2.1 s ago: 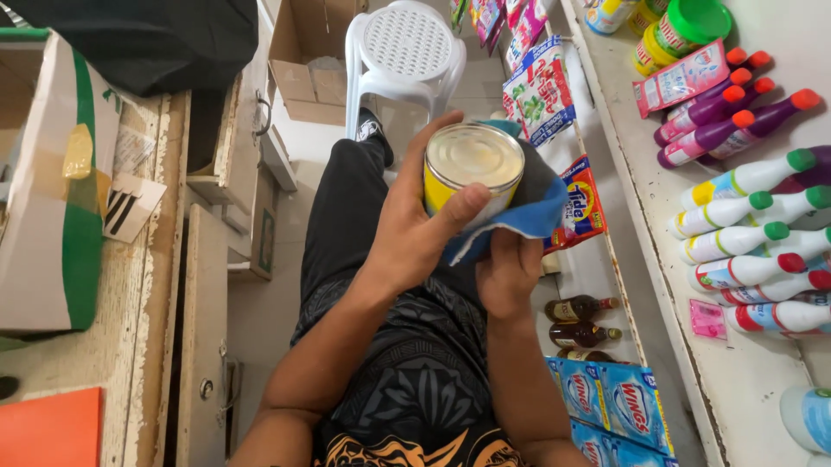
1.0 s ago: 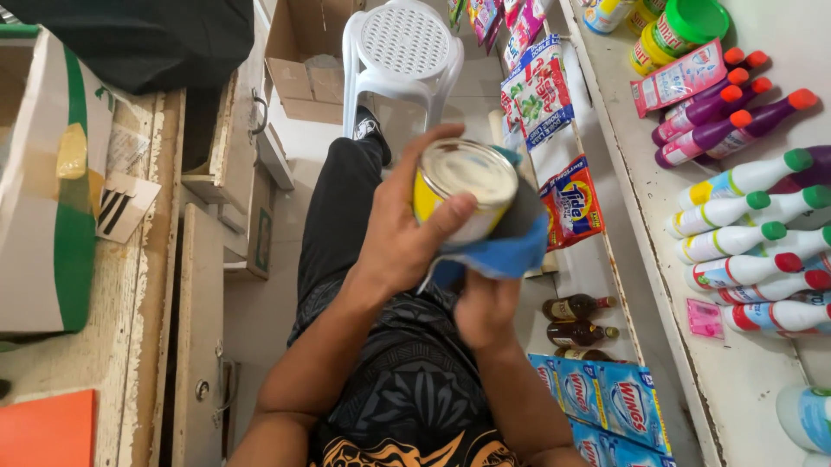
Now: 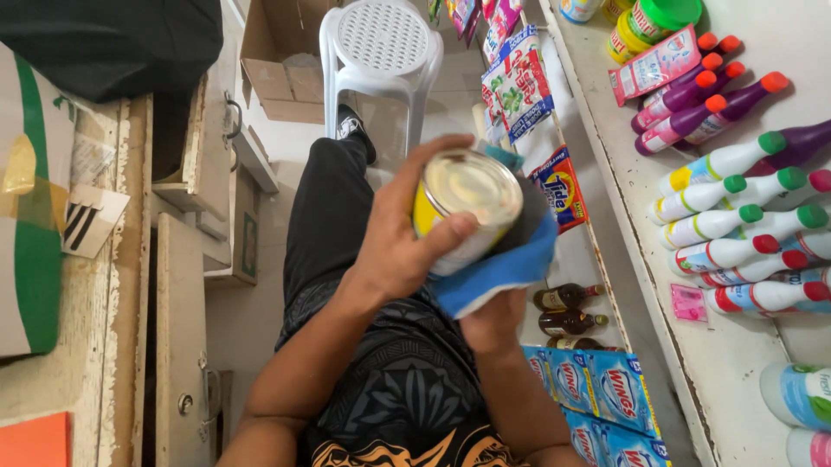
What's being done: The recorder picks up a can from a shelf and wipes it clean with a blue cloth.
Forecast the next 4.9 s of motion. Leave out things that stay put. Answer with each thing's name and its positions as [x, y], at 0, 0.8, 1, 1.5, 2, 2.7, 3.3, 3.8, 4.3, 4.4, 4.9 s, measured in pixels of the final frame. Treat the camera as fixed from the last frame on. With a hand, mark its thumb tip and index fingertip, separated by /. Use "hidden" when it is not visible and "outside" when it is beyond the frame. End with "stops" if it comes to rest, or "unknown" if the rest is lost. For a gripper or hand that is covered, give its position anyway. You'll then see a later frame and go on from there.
yellow and blue labeled milk can: [466, 210] [456, 189] [463, 181] [485, 197] [485, 201] [472, 201] [475, 200] [486, 204] [505, 224] [495, 225] [493, 215]
blue and grey cloth: [509, 259] [476, 261] [479, 260] [500, 269] [488, 270] [512, 252] [502, 256] [503, 271] [533, 273] [532, 268] [533, 254]
left hand: [478, 227]/[468, 138] [481, 220]/[434, 128] [499, 230]/[437, 120] [515, 241]/[469, 137] [513, 247]/[470, 143] [505, 242]/[467, 148] [507, 243]/[471, 147] [518, 240]/[476, 143] [534, 263]/[511, 166] [515, 254]/[503, 163] [521, 257]/[493, 162]
right hand: [495, 263]/[502, 213] [501, 246]/[484, 230] [498, 237]/[478, 208] [520, 229]/[491, 201] [519, 230]/[488, 199] [510, 253]/[507, 215] [480, 256]/[494, 218] [522, 241]/[497, 202] [524, 241]/[513, 194] [525, 238]/[516, 189] [512, 254]/[511, 218]

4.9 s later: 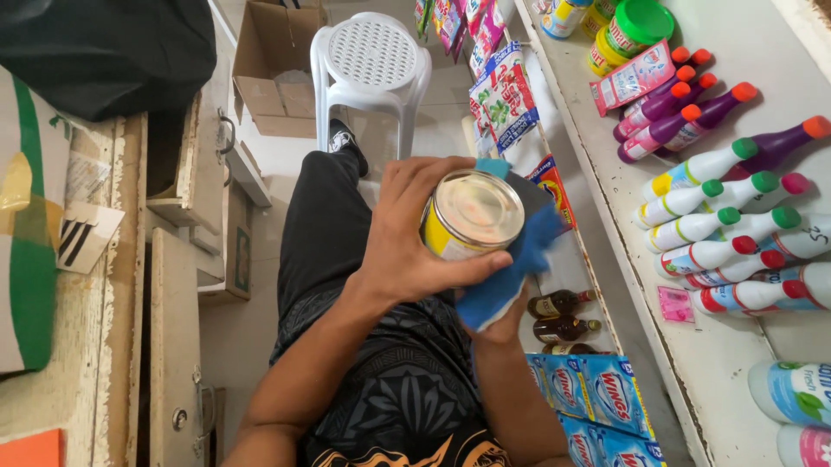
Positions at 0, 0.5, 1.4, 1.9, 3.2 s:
yellow and blue labeled milk can: [473, 218] [464, 211] [445, 191] [456, 211] [475, 183]
blue and grey cloth: [519, 256] [515, 251] [516, 227] [504, 244] [505, 233]
left hand: [502, 258]/[471, 166] [496, 251]/[463, 163] [480, 225]/[430, 143] [485, 241]/[449, 155] [502, 227]/[453, 130]
right hand: [498, 256]/[497, 221] [505, 267]/[491, 234] [506, 247]/[493, 220] [496, 257]/[491, 223] [512, 230]/[494, 205]

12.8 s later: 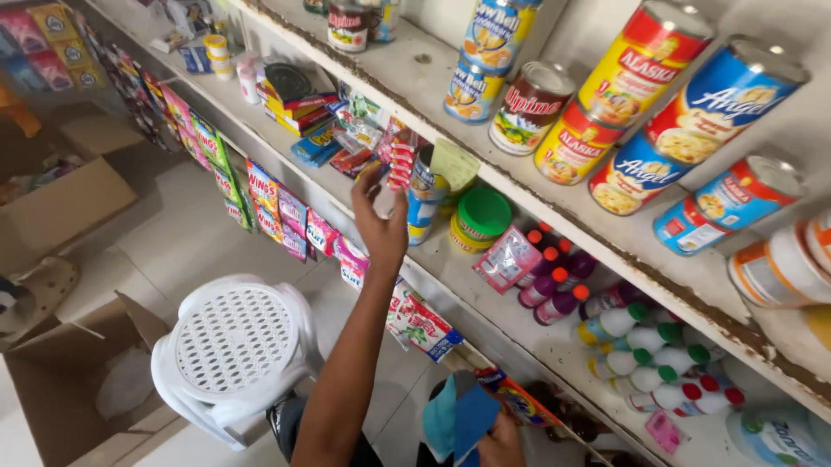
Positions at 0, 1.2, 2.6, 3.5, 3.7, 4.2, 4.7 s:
blue and grey cloth: [460, 415] [518, 394] outside outside outside outside outside
yellow and blue labeled milk can: hidden [423, 243] outside outside outside outside outside
left hand: [408, 187]/[380, 160] [442, 270]/[406, 223] outside outside outside outside outside
right hand: [470, 419]/[466, 409] [542, 398]/[523, 391] outside outside outside outside outside

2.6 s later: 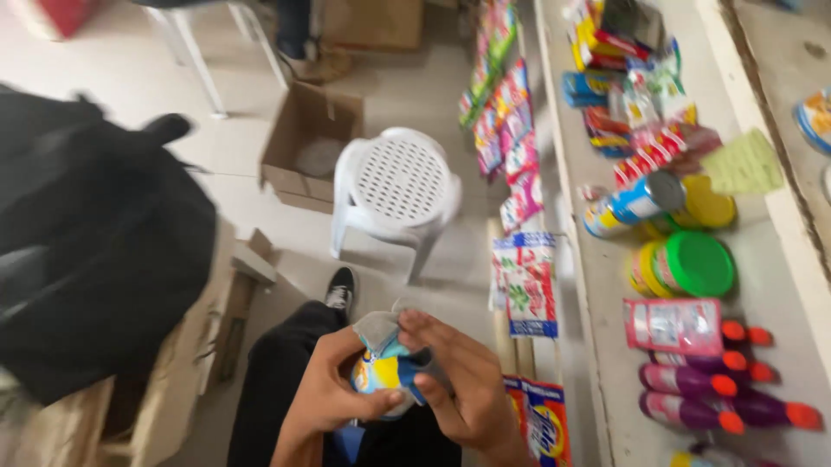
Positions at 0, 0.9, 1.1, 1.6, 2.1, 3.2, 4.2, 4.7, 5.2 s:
blue and grey cloth: [393, 344] outside outside outside outside outside outside outside outside
yellow and blue labeled milk can: [383, 379] outside outside outside outside outside outside outside outside
left hand: [395, 397]/[403, 342] outside/[341, 424] outside/[357, 442] outside/[344, 422] outside outside outside outside outside
right hand: [416, 370]/[403, 336] outside outside outside outside outside outside outside outside

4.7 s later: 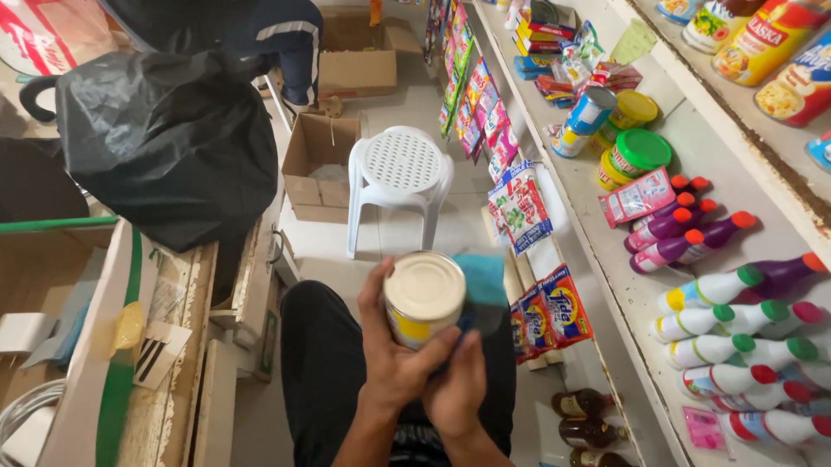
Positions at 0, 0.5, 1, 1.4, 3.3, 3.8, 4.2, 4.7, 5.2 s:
blue and grey cloth: [480, 291] [471, 362] [489, 326] [495, 276] [502, 250] [500, 258] [511, 258] [517, 270] [448, 316]
yellow and blue labeled milk can: [425, 301] [442, 288] [445, 292] [458, 331] [467, 301] [465, 306] [474, 308] [475, 316] [431, 292]
left hand: [454, 333]/[391, 267] [466, 323]/[411, 255] [479, 318]/[413, 259] [469, 339]/[435, 273] outside unknown
right hand: [476, 339]/[440, 309] [494, 320]/[462, 305] [508, 328]/[485, 304] [505, 311]/[480, 297] [507, 308]/[513, 255] [506, 318]/[512, 262] [518, 322]/[524, 267] [508, 350]/[522, 281] [441, 371]/[464, 305]

